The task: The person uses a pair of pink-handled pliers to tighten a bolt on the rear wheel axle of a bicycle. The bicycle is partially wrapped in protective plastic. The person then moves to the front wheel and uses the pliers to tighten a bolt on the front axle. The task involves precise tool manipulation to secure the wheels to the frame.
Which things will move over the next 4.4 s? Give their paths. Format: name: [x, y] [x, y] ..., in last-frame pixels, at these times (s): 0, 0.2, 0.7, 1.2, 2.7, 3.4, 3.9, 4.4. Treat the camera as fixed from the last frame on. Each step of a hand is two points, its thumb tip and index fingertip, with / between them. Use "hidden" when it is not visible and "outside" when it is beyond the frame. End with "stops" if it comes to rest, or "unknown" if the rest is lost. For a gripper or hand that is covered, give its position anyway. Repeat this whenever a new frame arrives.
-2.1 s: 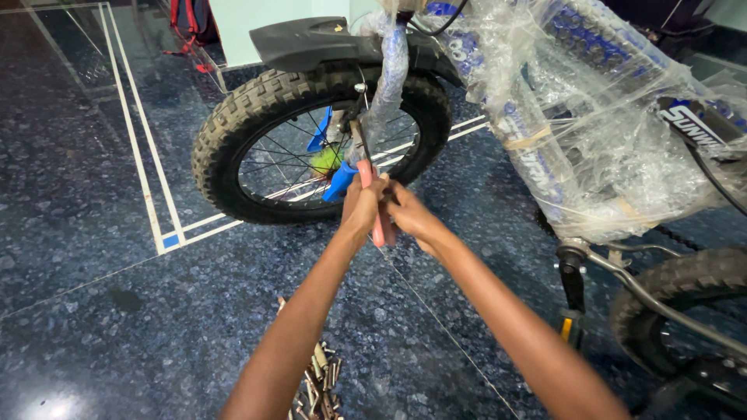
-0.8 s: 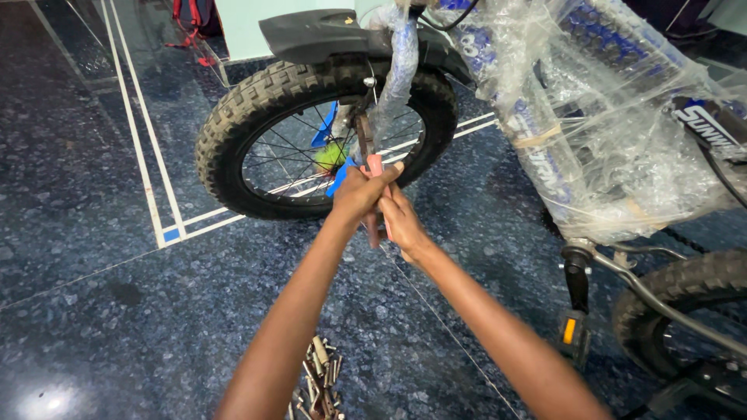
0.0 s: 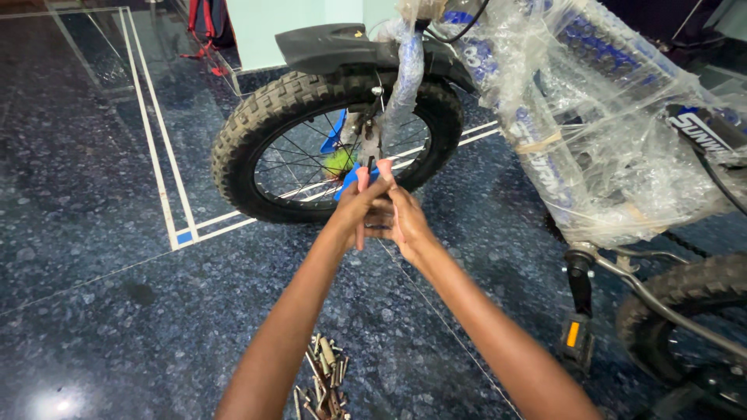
left hand: [385, 179]/[386, 189] [391, 183]/[376, 190] [386, 186]/[379, 171] [384, 187]/[384, 172] [393, 181]/[395, 176] [392, 196]/[402, 177] [390, 195]/[396, 184] [390, 193]/[383, 179]
right hand: [393, 185]/[377, 188] [396, 187]/[379, 196] [423, 187]/[420, 188] [392, 197]/[401, 187] [374, 235]/[405, 170] [372, 220]/[402, 169] [373, 217]/[397, 166] [381, 223]/[393, 168]

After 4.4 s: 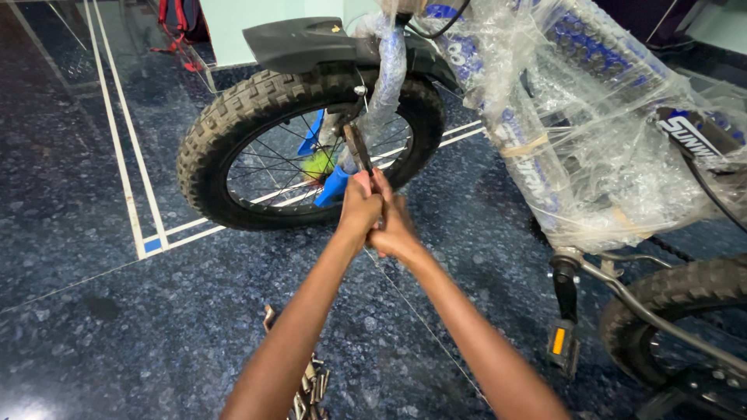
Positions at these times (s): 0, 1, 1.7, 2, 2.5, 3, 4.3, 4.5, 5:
pink-handled pliers: [365, 178] [350, 235] [347, 232] [359, 206] [392, 175] [384, 173] [381, 171] [380, 170] [376, 168]
left hand: [377, 196]/[369, 181] [368, 246]/[365, 251] [368, 232]/[365, 236] [380, 204]/[380, 213] [408, 178]/[412, 183] [379, 172]/[380, 171] [394, 155]/[378, 158] [393, 155]/[377, 158] [388, 152]/[372, 156]
right hand: [367, 228]/[379, 170] [354, 276]/[353, 254] [353, 284]/[344, 249] [373, 244]/[374, 227] [412, 217]/[410, 205] [411, 211]/[412, 195] [409, 219]/[405, 207] [411, 214]/[407, 202] [400, 212]/[397, 202]

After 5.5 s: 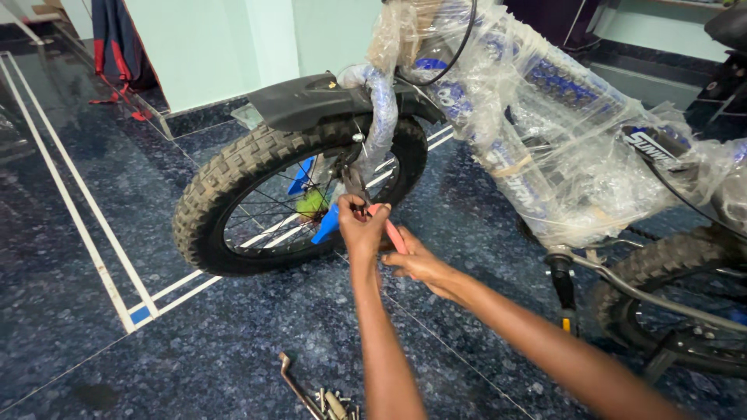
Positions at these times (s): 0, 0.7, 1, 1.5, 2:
left hand: [387, 205]/[362, 201] [384, 208]/[360, 204] [388, 208]/[361, 204] [388, 204]/[361, 201] [371, 213]/[375, 204]
right hand: [384, 259]/[382, 229] [374, 255]/[374, 215] [378, 250]/[375, 216] [380, 245]/[373, 213] [382, 235]/[367, 233]

